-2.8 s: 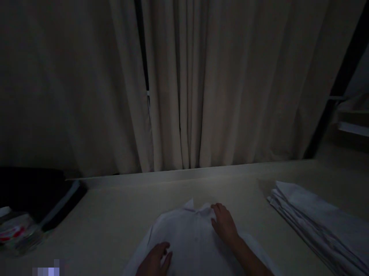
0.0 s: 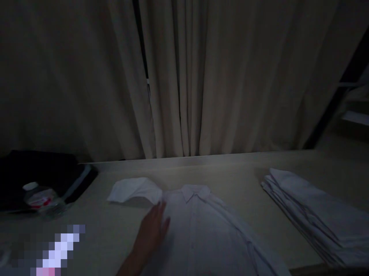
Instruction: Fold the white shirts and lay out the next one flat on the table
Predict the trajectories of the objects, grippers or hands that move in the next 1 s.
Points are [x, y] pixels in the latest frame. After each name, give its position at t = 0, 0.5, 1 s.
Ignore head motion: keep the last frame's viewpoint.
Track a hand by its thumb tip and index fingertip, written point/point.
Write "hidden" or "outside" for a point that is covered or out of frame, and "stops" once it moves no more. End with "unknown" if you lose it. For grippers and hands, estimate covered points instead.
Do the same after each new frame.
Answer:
left hand: [163, 216]/[160, 203] [176, 255]/[177, 233] outside/[229, 248]

